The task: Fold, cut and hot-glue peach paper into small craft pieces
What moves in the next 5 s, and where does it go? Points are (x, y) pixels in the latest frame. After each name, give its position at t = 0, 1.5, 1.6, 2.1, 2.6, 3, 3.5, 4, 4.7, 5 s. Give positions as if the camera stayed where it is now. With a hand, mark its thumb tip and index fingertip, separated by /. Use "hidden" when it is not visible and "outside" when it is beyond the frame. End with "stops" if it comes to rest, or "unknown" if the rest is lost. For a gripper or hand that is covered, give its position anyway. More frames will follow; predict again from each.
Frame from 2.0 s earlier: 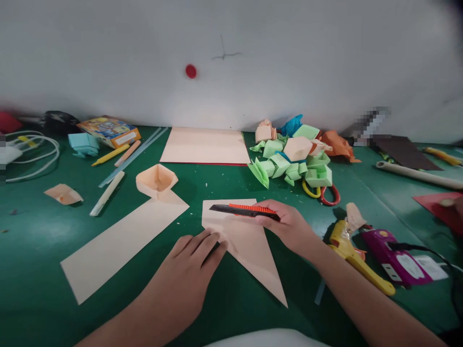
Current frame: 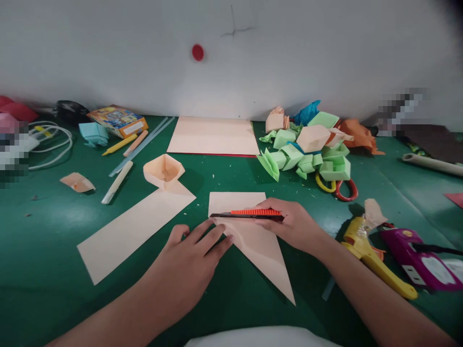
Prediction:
orange utility knife: (249, 214) (254, 211) (253, 211) (254, 212) (257, 211) (258, 211) (260, 210) (261, 210) stops
right hand: (257, 219)/(253, 214) (262, 217)/(257, 211) (263, 217)/(258, 210) (264, 216)/(259, 210) (266, 216)/(262, 210) (267, 215)/(263, 210) (268, 214)/(265, 210) (270, 215)/(268, 210) (274, 215)/(269, 211) (275, 215)/(270, 211)

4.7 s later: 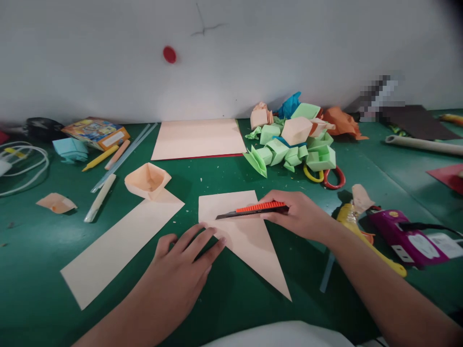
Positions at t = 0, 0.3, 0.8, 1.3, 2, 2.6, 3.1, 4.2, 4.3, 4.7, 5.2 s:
orange utility knife: (252, 209) (254, 209) (256, 209) (258, 209) (261, 209) (265, 207) (267, 206) (270, 205) stops
right hand: (264, 213)/(259, 210) (265, 214)/(260, 210) (267, 214)/(263, 210) (269, 214)/(265, 211) (272, 213)/(267, 208) (274, 210)/(269, 206) (275, 209)/(271, 205) (279, 208)/(273, 203) stops

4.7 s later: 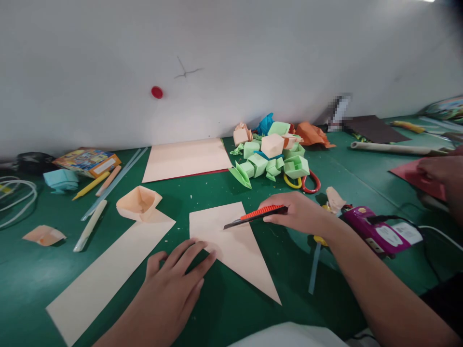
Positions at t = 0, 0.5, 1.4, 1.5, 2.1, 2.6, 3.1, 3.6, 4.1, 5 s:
orange utility knife: (256, 215) (259, 214) (263, 213) (263, 213) (265, 213) (263, 212) (264, 211) (267, 210) (273, 209) (289, 206)
right hand: (265, 217)/(259, 214) (266, 216)/(259, 212) (271, 216)/(263, 211) (272, 216)/(264, 210) (273, 215)/(266, 209) (273, 213)/(265, 208) (275, 212)/(266, 206) (277, 212)/(268, 207) (282, 211)/(274, 206) (296, 206)/(289, 201)

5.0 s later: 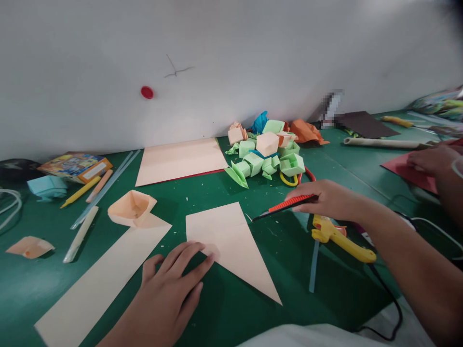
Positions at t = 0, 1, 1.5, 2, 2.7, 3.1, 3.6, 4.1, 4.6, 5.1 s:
orange utility knife: (286, 205) (262, 208) (257, 204) (256, 198) (251, 208) stops
diagonally folded peach paper: (231, 244) (218, 261) (218, 263) (219, 259) (217, 259) (216, 258) (200, 265) (196, 280) (201, 273) (213, 277)
left hand: (192, 278)/(217, 254) (197, 266)/(195, 266) (195, 262)/(191, 268) (198, 257)/(195, 262) (214, 280)/(212, 237) (209, 283)/(211, 238) (183, 266)/(195, 244) (197, 240)/(193, 221) (198, 233)/(194, 213) (199, 236)/(195, 231)
right hand: (293, 205)/(285, 199) (272, 209)/(270, 206) (270, 208)/(263, 205) (268, 202)/(260, 195) (248, 241)/(225, 246) (253, 227)/(237, 228) (256, 215)/(241, 219) (212, 250)/(202, 220) (219, 246)/(212, 216) (230, 235)/(214, 218)

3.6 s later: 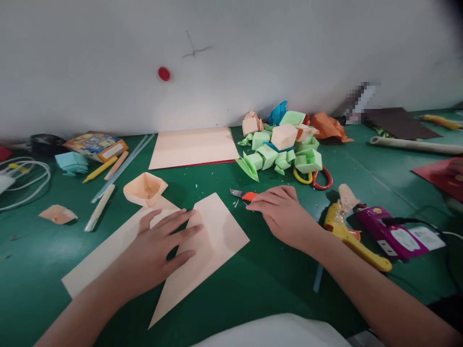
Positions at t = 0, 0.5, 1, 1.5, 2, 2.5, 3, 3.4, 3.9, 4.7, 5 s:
diagonally folded peach paper: (205, 249) (201, 262) (205, 256) (217, 261) (224, 267) (225, 276) (220, 279) (219, 281) (219, 281) (219, 276) (219, 275)
left hand: (189, 248)/(201, 228) (203, 225)/(201, 207) (205, 219)/(202, 200) (206, 222)/(202, 217) (212, 226)/(214, 226) (215, 225)/(214, 235) (213, 225)/(210, 235) stops
right hand: (264, 208)/(248, 210) (217, 236)/(210, 207) (225, 233)/(219, 204) (236, 224)/(222, 206) (235, 212)/(232, 220) (228, 223)/(232, 228) (229, 221)/(233, 228) (228, 221)/(230, 227) (224, 229)/(222, 218) (224, 224)/(222, 213) (225, 224)/(221, 211)

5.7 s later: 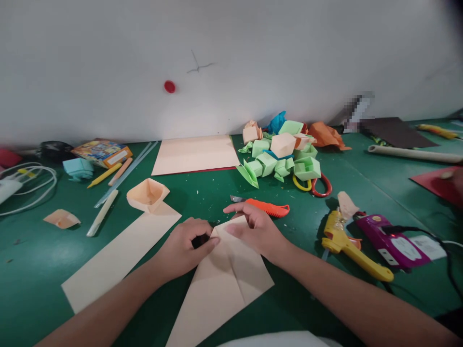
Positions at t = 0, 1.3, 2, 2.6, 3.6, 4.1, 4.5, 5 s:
diagonally folded peach paper: (221, 278) (216, 264) (218, 267) (215, 262) (217, 255) (218, 254) stops
left hand: (217, 237)/(205, 247) (216, 233)/(210, 245) (211, 230)/(204, 246) (217, 245)/(218, 247) (215, 240)/(211, 246) (215, 238)/(212, 246) (213, 234)/(210, 241) (215, 239)/(214, 241)
right hand: (227, 229)/(224, 213) (225, 232)/(231, 233) (227, 226)/(225, 223) (226, 240)/(223, 222) (229, 237)/(230, 218) (230, 235)/(232, 218) (233, 236)/(228, 217) (231, 240)/(229, 220)

